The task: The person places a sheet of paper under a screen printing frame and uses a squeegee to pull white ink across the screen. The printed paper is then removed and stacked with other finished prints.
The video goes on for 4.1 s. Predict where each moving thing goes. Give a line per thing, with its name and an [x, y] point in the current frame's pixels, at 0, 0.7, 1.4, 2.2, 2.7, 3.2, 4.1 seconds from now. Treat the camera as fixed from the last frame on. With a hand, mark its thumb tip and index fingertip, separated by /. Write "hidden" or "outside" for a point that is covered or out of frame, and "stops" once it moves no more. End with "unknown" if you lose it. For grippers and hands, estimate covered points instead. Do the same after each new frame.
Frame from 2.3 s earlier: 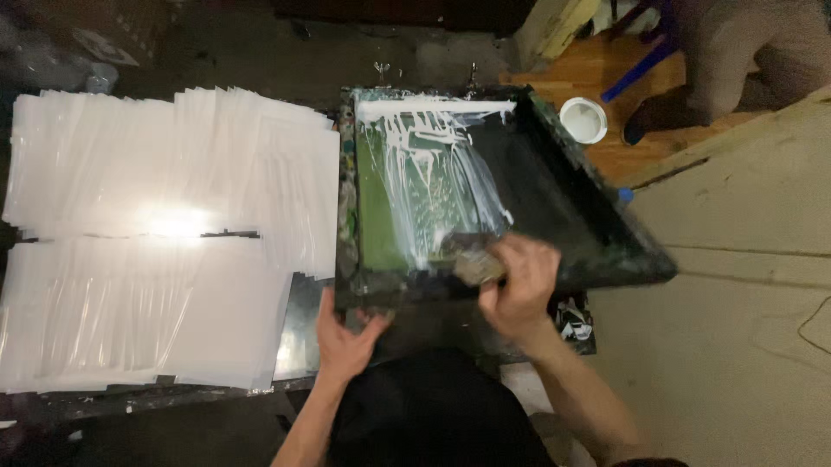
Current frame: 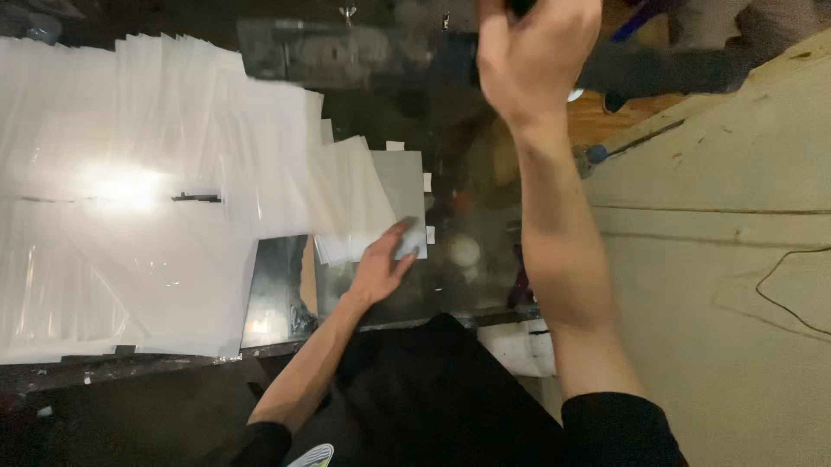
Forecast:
screen printing frame: [474, 58] [426, 173] [425, 176] [461, 92] [490, 10] [492, 14] [484, 25]
ink-stained squeegee: [519, 5] [390, 188] [387, 146] [486, 32] outside outside hidden
translucent white sheet: [392, 205] hidden hidden [388, 204] [263, 240] hidden hidden
translucent white sheet: [356, 195] [356, 195] [356, 195] [356, 195] [356, 195] [353, 195] [389, 200]
left hand: [419, 263]/[413, 234] [350, 300]/[340, 306] [336, 301]/[342, 305] [358, 197]/[339, 204] [229, 267]/[224, 284] [402, 234]/[387, 207] [433, 250]/[424, 213]
right hand: [500, 4]/outside [401, 205]/[390, 187] [405, 162]/[389, 138] [487, 70]/[516, 35] outside outside outside

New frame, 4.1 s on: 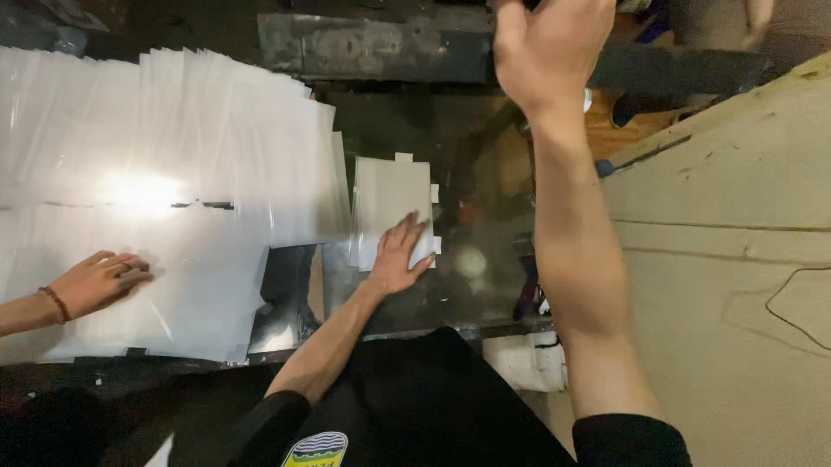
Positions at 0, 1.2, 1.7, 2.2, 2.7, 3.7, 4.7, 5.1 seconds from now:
screen printing frame: [487, 52] [431, 187] [428, 194] [461, 132] [510, 39] [483, 14] [483, 33] [484, 67]
ink-stained squeegee: hidden [402, 236] [392, 201] [477, 112] outside outside outside outside
translucent white sheet: [395, 214] hidden hidden [390, 233] [398, 216] [170, 268] hidden hidden
translucent white sheet: hidden hidden hidden hidden hidden [365, 228] [393, 198] [387, 214]
left hand: [436, 263]/[429, 227] [342, 308]/[347, 314] [340, 305]/[347, 310] [337, 207]/[343, 184] [360, 247]/[347, 254] [157, 314]/[116, 325] [400, 278]/[391, 251] [401, 279]/[390, 251]
right hand: outside/[540, 4] [419, 249]/[406, 231] [397, 220]/[395, 198] [501, 140]/[503, 109] outside outside outside [489, 0]/outside

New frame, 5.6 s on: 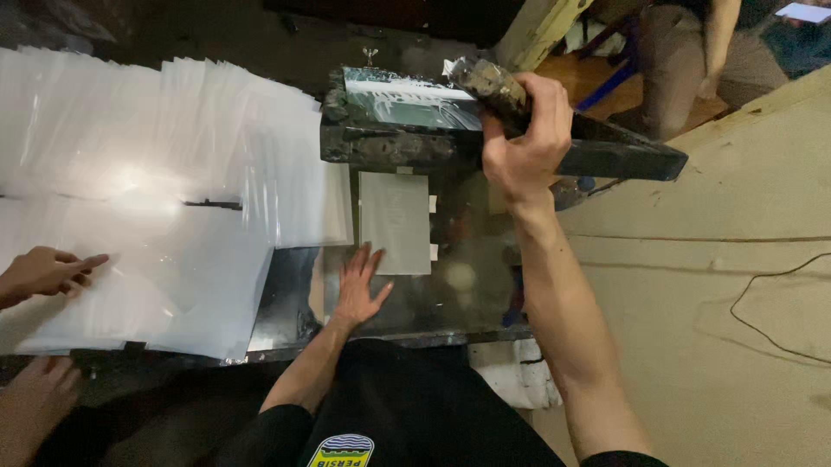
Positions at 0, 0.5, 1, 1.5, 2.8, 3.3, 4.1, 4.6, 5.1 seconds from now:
screen printing frame: [480, 127] [432, 193] [426, 199] [428, 197] [464, 153] [501, 74] [532, 43] [513, 49] [512, 62]
ink-stained squeegee: [491, 88] [443, 231] [403, 185] [409, 264] [500, 179] outside outside outside hidden
translucent white sheet: [395, 223] [395, 223] [395, 223] [395, 223] [395, 223] [382, 240] hidden hidden hidden
translucent white sheet: hidden hidden hidden hidden hidden hidden [360, 201] [397, 224] [400, 221]
left hand: [396, 288]/[385, 253] [382, 319]/[357, 299] [379, 336]/[353, 322] [379, 331]/[352, 321] [385, 259]/[366, 230] [352, 271]/[344, 282] [391, 261]/[383, 235] [428, 282]/[421, 254] [422, 272]/[414, 251]
right hand: [496, 117]/[514, 91] [448, 253]/[451, 230] [414, 208]/[409, 179] [426, 295]/[414, 265] [502, 196]/[515, 175] [527, 7]/outside outside outside [526, 18]/[546, 10]

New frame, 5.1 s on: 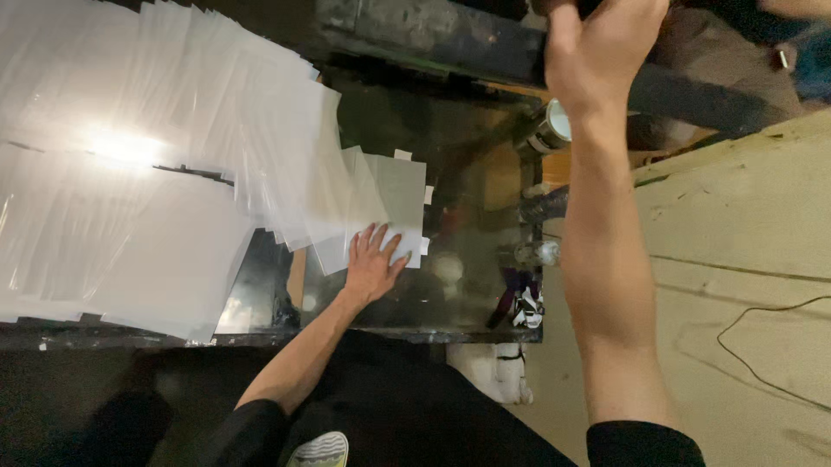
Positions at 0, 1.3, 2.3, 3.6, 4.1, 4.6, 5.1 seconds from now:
screen printing frame: [532, 58] [417, 189] [482, 129] [543, 62] [539, 69] [536, 59] [532, 59]
ink-stained squeegee: hidden [391, 256] [543, 100] outside outside outside outside
translucent white sheet: [391, 211] hidden [386, 225] [153, 249] hidden hidden hidden
translucent white sheet: hidden hidden hidden [324, 197] [346, 200] [381, 219] [387, 216]
left hand: [408, 267]/[402, 244] [330, 302]/[319, 319] [359, 198]/[346, 198] [89, 276]/[100, 290] [376, 240]/[365, 210] [407, 270]/[409, 241] [418, 262]/[417, 236]
right hand: [554, 9]/[579, 3] [405, 278]/[401, 250] [540, 115]/[567, 94] [568, 4]/outside [563, 2]/outside outside outside

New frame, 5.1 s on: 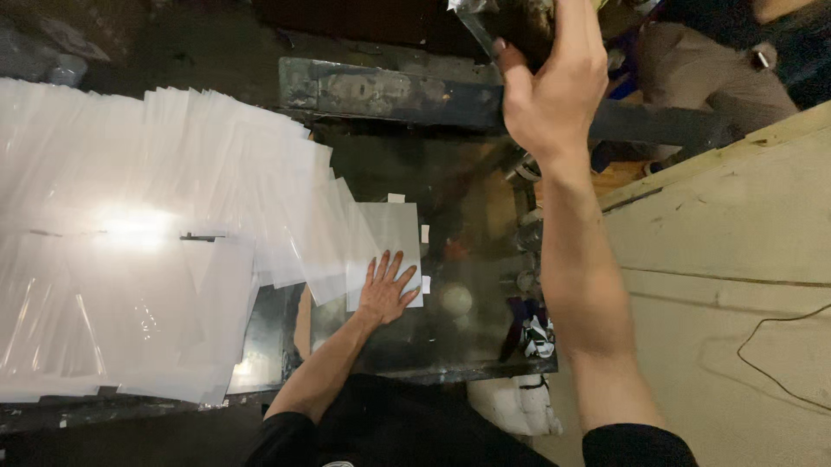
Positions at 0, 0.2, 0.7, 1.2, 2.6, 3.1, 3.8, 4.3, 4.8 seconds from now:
screen printing frame: [493, 106] [495, 103] [490, 100] [464, 147] [422, 230] stops
ink-stained squeegee: [509, 23] [508, 23] [511, 35] [500, 97] [405, 291] [397, 203] [397, 275] [387, 189] [398, 310]
left hand: [421, 296]/[418, 270] [421, 295]/[418, 269] [419, 295]/[411, 269] [405, 295]/[395, 274] [363, 372]/[340, 347] [366, 375]/[350, 349] [356, 369]/[324, 356] [352, 365]/[329, 350] [348, 367]/[322, 360]
right hand: [506, 43]/outside [505, 39]/outside [506, 43]/[538, 11] [505, 130]/[532, 103] [424, 309]/[406, 287] [414, 220]/[393, 202] [413, 299]/[404, 265] [400, 214]/[394, 189] [422, 344]/[407, 303]

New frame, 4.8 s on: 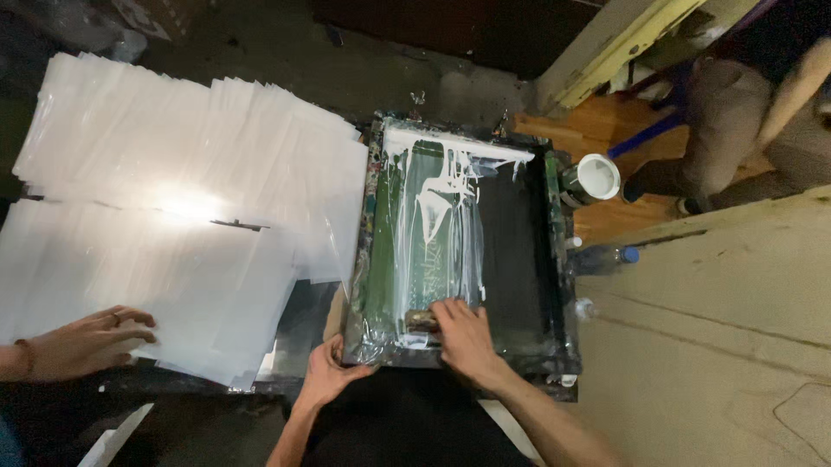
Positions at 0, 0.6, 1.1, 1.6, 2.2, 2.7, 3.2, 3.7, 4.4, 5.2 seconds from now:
screen printing frame: [460, 246] [552, 190] [570, 161] [567, 144] [566, 144] [458, 239] [453, 248] [450, 245] [536, 202] [518, 104]
ink-stained squeegee: [426, 320] [567, 128] [580, 78] [581, 78] [592, 81] [439, 289] [428, 195] [430, 212] [568, 174] [602, 35]
translucent white sheet: hidden hidden [377, 244] [409, 268] [420, 264] hidden hidden hidden [421, 273] [231, 273]
left hand: [372, 371]/[348, 360] [391, 275]/[375, 279] [358, 278]/[330, 260] [435, 320]/[434, 284] [446, 309]/[444, 276] [383, 373]/[353, 358] [378, 374]/[352, 363] [375, 374]/[344, 339] [404, 239]/[389, 230] [228, 272]/[195, 275]
right hand: [446, 357]/[436, 315] [575, 167]/[598, 116] [576, 115]/[616, 59] [577, 89]/[610, 73] [584, 85]/[616, 65] [447, 319]/[445, 286] [437, 222]/[437, 192] [441, 226]/[435, 209] [568, 196]/[598, 172] [626, 93]/[623, 66]

